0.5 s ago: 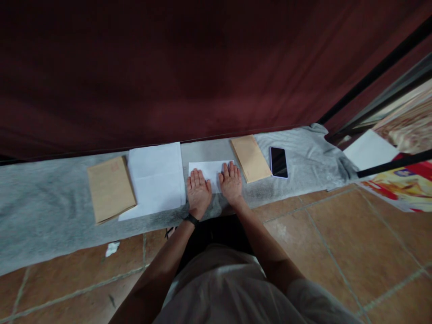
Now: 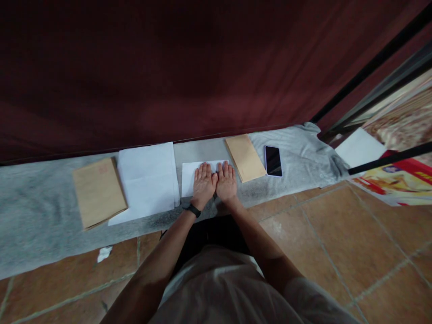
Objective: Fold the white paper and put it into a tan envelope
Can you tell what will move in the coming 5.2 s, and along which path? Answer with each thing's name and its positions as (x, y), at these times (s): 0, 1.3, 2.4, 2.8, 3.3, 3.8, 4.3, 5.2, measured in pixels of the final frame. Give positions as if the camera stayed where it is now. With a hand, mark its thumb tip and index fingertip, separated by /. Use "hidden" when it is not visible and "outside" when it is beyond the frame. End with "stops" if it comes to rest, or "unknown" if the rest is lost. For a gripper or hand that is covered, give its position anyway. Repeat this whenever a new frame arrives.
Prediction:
left hand: (215, 176)/(209, 166) (200, 175)/(190, 165) (200, 175)/(190, 165) (200, 175)/(190, 165) (200, 175)/(190, 165) (199, 175)/(190, 165) (203, 182)/(196, 170) (200, 193)/(196, 181)
right hand: (217, 176)/(220, 164) (215, 175)/(220, 164) (214, 171)/(218, 161) (217, 174)/(221, 163) (211, 181)/(213, 170) (218, 182)/(221, 171) (217, 183)/(218, 171) (217, 188)/(216, 177)

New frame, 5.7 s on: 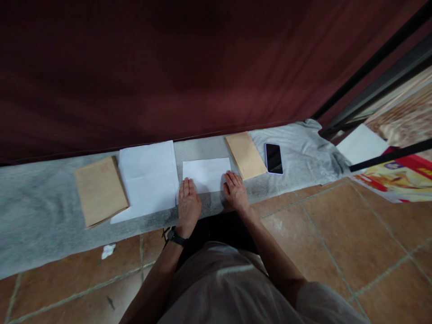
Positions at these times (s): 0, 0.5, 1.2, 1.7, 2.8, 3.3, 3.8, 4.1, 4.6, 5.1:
left hand: (194, 194)/(192, 180) (207, 188)/(208, 174) (201, 184)/(197, 173) (197, 185)/(192, 173) (207, 170)/(202, 161) (203, 170)/(193, 161) (202, 180)/(192, 169) (202, 186)/(195, 174) (206, 194)/(204, 181) (213, 196)/(206, 181)
right hand: (225, 186)/(224, 175) (213, 183)/(210, 173) (220, 181)/(219, 171) (225, 182)/(224, 172) (211, 171)/(210, 162) (217, 171)/(218, 161) (224, 180)/(226, 169) (226, 185)/(228, 174) (229, 183)/(233, 176) (224, 180)/(226, 184)

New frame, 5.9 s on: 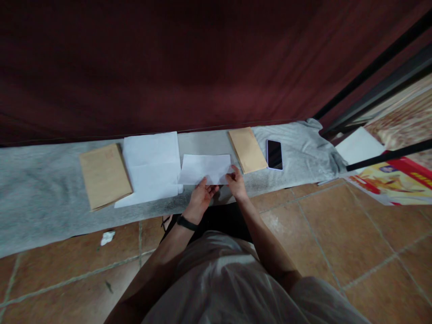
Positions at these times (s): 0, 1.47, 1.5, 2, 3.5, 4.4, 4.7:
left hand: (206, 178)/(209, 177) (206, 192)/(200, 177) (205, 192)/(199, 178) (212, 173)/(213, 160) (205, 189)/(204, 179) (204, 190)/(206, 178) (203, 191)/(208, 182)
right hand: (226, 175)/(231, 165) (222, 185)/(226, 172) (223, 185)/(227, 173) (215, 171)/(216, 162) (219, 159)/(218, 152) (226, 170)/(226, 170) (229, 173)/(226, 168)

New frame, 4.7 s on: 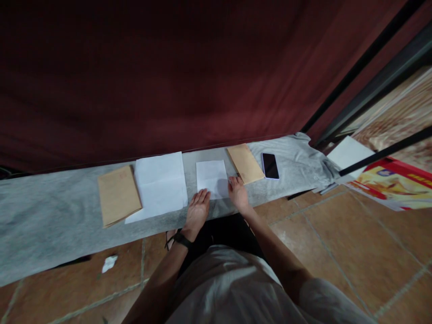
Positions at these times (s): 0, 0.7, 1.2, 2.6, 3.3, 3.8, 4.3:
left hand: (206, 202)/(210, 194) (220, 193)/(219, 183) (205, 186)/(199, 176) (209, 187)/(207, 175) (209, 206)/(202, 194) (203, 198)/(201, 190) unknown
right hand: (229, 185)/(226, 180) (220, 196)/(217, 186) (218, 196)/(217, 186) (216, 171)/(218, 163) (225, 203)/(225, 190) stops

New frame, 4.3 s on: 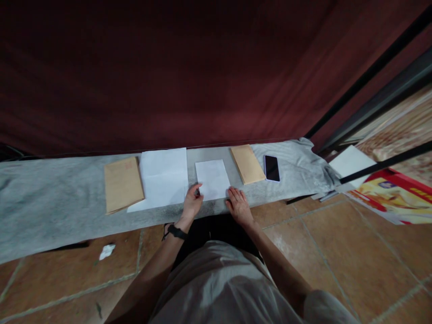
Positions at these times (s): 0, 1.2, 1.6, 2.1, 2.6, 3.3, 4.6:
folded white paper: hidden (212, 187) (216, 178) (215, 189) (215, 183) (214, 185) (215, 187)
right hand: (228, 202)/(227, 191) (230, 199)/(225, 197) (233, 178)/(234, 181) (232, 181)/(233, 172) (233, 201)/(225, 191) (230, 203)/(221, 197) (229, 193)/(229, 188)

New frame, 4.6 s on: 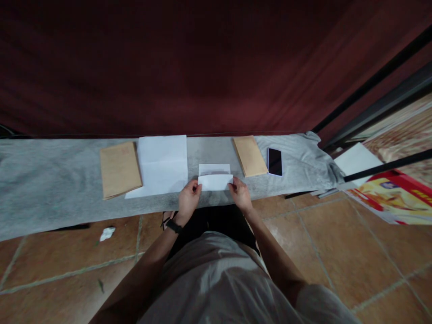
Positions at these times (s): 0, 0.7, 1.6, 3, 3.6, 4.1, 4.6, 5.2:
left hand: (200, 185)/(200, 186) (201, 176)/(200, 171) (202, 173)/(201, 170) (215, 194)/(216, 181) stops
right hand: (230, 185)/(229, 180) (229, 178)/(230, 172) (227, 174)/(227, 168) (217, 182)/(218, 172) (226, 182)/(225, 173) (231, 183)/(229, 173) (213, 188)/(212, 178) (220, 190)/(220, 180)

